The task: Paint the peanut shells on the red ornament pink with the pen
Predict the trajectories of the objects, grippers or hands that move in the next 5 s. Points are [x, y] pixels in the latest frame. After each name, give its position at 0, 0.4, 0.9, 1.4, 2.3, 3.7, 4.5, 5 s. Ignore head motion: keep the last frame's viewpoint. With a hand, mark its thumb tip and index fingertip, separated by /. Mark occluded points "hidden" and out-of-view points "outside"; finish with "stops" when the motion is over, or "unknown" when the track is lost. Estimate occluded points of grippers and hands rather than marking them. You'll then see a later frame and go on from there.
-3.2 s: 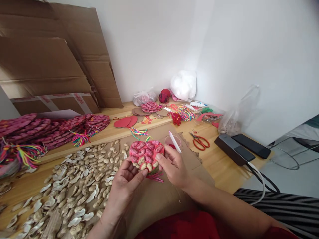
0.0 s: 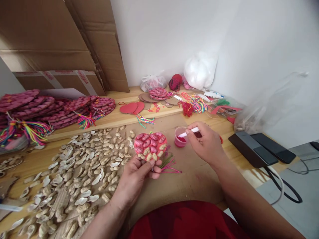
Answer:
red peanut-shell ornament: [151, 146] [152, 148] [153, 148] [154, 146] [155, 145] [156, 144] stops
white paint pen: [189, 132] [186, 134] [186, 133] [192, 130] [158, 158] [157, 163] [163, 156] [165, 156]
right hand: [188, 131]/[189, 132] [185, 133]/[185, 133] [184, 132]/[185, 132] [194, 126]/[194, 126] [171, 155]/[168, 152] [171, 164]/[168, 160] [176, 155]/[174, 152] [177, 154]/[176, 152]

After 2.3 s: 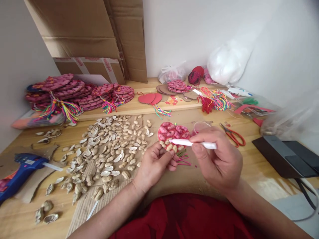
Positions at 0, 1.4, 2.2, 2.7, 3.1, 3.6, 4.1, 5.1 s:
white paint pen: [193, 143] [193, 150] [199, 144] [202, 145] [200, 143] [201, 142] [196, 146] [197, 144]
left hand: [179, 150]/[175, 150] [174, 151]/[175, 148] [172, 151]/[173, 153] [172, 150]/[173, 148] stops
right hand: [194, 147]/[192, 143] [193, 155]/[192, 151] [199, 147]/[198, 144] [201, 146]/[200, 144] [202, 144]/[200, 142] [202, 144]/[201, 143] [199, 148]/[197, 144] [198, 146]/[197, 143]

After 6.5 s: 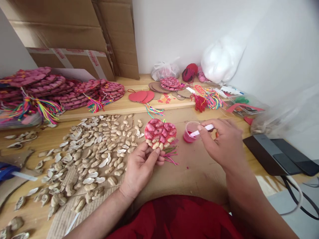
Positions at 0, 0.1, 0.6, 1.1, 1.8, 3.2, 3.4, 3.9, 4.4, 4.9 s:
white paint pen: [201, 130] [200, 130] [197, 129] [197, 128] [187, 147] [179, 152] [180, 152] [179, 152] [183, 151] [178, 151]
left hand: [161, 148]/[161, 148] [162, 148]/[161, 149] [162, 149]/[161, 151] [163, 150]/[163, 150] [165, 151]/[166, 149] [164, 151]/[163, 153] [163, 151]/[162, 155] stops
right hand: [200, 127]/[201, 127] [198, 127]/[199, 127] [195, 126]/[197, 125] [194, 126]/[196, 125] [188, 149]/[187, 143] [179, 155]/[178, 151] [178, 155]/[177, 152] [179, 155]/[179, 151] stops

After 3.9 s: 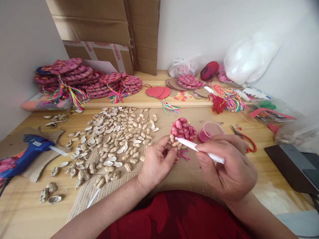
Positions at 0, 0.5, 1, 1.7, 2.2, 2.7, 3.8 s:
white paint pen: [199, 149] [204, 148] [198, 148] [193, 149] [195, 148] [200, 146] [223, 131]
right hand: [200, 152]/[201, 148] [201, 149]/[202, 146] [199, 150]/[200, 147] [193, 152]/[193, 150] [194, 150]/[195, 149] [197, 148]/[198, 146] [222, 126]/[223, 128]

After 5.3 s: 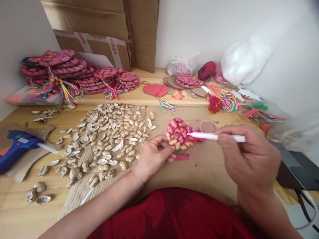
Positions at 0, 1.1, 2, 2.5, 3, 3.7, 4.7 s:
white paint pen: [216, 137] [199, 147] [197, 146] [196, 147] [195, 148] [193, 146] [198, 147]
right hand: [218, 135]/[217, 132] [196, 149]/[197, 145] [195, 148]/[197, 145] [192, 149]/[194, 147] [190, 149]/[193, 148] [190, 148]/[191, 145] [193, 150]/[194, 146]

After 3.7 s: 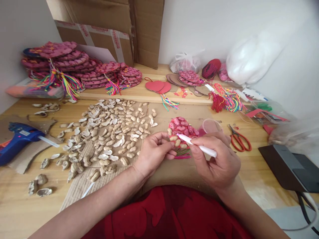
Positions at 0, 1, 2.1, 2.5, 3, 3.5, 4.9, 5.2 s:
red peanut-shell ornament: [182, 133] [185, 131] [185, 135] [184, 135] [182, 131] [184, 136] [175, 123] [176, 126]
white paint pen: [196, 144] [201, 145] [198, 149] [200, 148] [217, 143] [250, 136] [216, 127] [219, 126]
right hand: [193, 146]/[194, 143] [196, 148]/[197, 144] [194, 149]/[195, 146] [195, 150]/[197, 146] [224, 143]/[219, 141] [256, 134]/[252, 133] [212, 125]/[212, 125] [215, 124]/[214, 124]

